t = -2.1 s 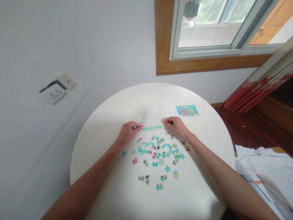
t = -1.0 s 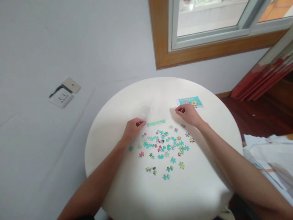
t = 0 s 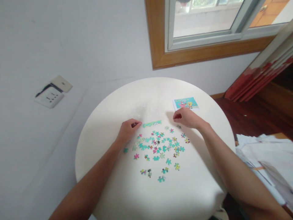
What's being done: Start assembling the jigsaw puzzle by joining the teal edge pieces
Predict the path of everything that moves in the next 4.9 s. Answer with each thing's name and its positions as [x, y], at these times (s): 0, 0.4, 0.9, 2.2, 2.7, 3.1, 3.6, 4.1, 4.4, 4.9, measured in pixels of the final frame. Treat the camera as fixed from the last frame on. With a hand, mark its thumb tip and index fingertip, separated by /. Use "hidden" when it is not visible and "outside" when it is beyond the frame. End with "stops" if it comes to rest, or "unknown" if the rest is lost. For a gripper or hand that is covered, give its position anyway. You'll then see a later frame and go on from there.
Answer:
right hand: [176, 120]/[174, 122] [177, 139]/[176, 139] [174, 137]/[175, 134] [182, 125]/[181, 123] [181, 126]/[177, 124] [183, 127]/[179, 126] [177, 120]/[177, 121] [169, 129]/[167, 127] [169, 124]/[169, 124] [170, 129]/[167, 129]

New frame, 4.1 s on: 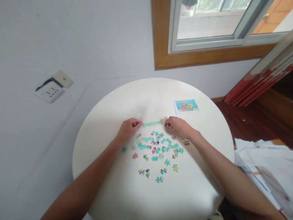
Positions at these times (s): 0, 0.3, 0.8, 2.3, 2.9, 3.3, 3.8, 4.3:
left hand: [141, 123]/[142, 124] [141, 123]/[142, 124] [141, 122]/[142, 124] [139, 125]/[140, 124] [140, 136]/[140, 135] [140, 139]/[141, 138] [143, 141]/[140, 140] [144, 139]/[146, 140]

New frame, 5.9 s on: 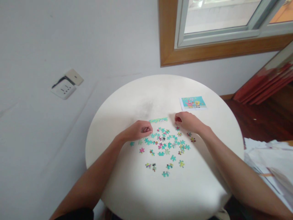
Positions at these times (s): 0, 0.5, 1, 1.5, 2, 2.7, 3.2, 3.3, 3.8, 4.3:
left hand: [151, 132]/[150, 134] [152, 131]/[149, 133] [151, 130]/[149, 132] [152, 129]/[149, 132] [151, 128]/[149, 131] [150, 125]/[149, 128] stops
right hand: [177, 123]/[177, 123] [169, 150]/[168, 151] [169, 148]/[165, 151] [166, 150]/[166, 150] [171, 128]/[173, 131] [173, 120]/[172, 123] [197, 100]/[195, 103] [202, 102]/[200, 104] [191, 154]/[184, 152] [194, 155]/[187, 150]

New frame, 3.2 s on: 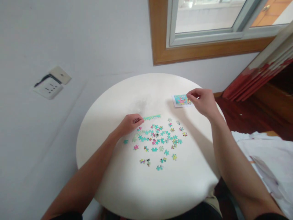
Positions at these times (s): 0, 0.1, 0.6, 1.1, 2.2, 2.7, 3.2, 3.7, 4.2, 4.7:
right hand: [187, 96]/[186, 99] [191, 98]/[190, 100] [183, 147]/[176, 146] [186, 148]/[179, 144] [177, 154]/[172, 140] [180, 145]/[175, 137] [170, 153]/[166, 140] [169, 146]/[163, 138] [161, 132]/[157, 133] [154, 135]/[153, 138]

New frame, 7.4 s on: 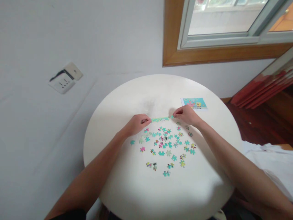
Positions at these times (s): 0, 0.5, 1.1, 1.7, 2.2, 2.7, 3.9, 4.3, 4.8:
teal jigsaw piece: [174, 116] [170, 120] [149, 144] stops
teal edge jigsaw piece: [154, 134] [154, 134] [154, 134] [154, 134] [154, 134] [154, 135] [159, 122] [162, 121] [171, 117]
left hand: [151, 121]/[151, 124] [150, 122]/[153, 121] [148, 142]/[149, 141] [149, 144]/[150, 140] [153, 133]/[153, 132] [155, 137]/[156, 135] [158, 122]/[156, 124] [156, 120]/[157, 124] [156, 125]/[160, 121]
right hand: [174, 116]/[174, 118] [171, 120]/[171, 122] [152, 143]/[151, 147] [177, 111]/[176, 115] [179, 111]/[178, 115] [177, 112]/[176, 117] [160, 124]/[161, 126] [162, 120]/[165, 123] [173, 115]/[174, 117]

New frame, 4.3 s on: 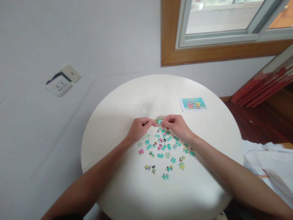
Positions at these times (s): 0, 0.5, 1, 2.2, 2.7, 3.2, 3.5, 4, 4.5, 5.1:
teal edge jigsaw piece: [160, 122] [170, 118] stops
left hand: [154, 121]/[155, 125] [154, 126]/[158, 122] [155, 129]/[159, 122] [148, 124]/[148, 121] [148, 122]/[148, 120] [147, 121]/[148, 119] [147, 120]/[147, 118] [146, 121]/[147, 119] [145, 120]/[146, 119] [148, 134]/[149, 135]
right hand: [160, 122]/[163, 125] [171, 116]/[172, 118] [171, 117]/[170, 119] [173, 119]/[172, 119] [171, 119]/[170, 119] [171, 119]/[170, 119] [173, 116]/[171, 118] stops

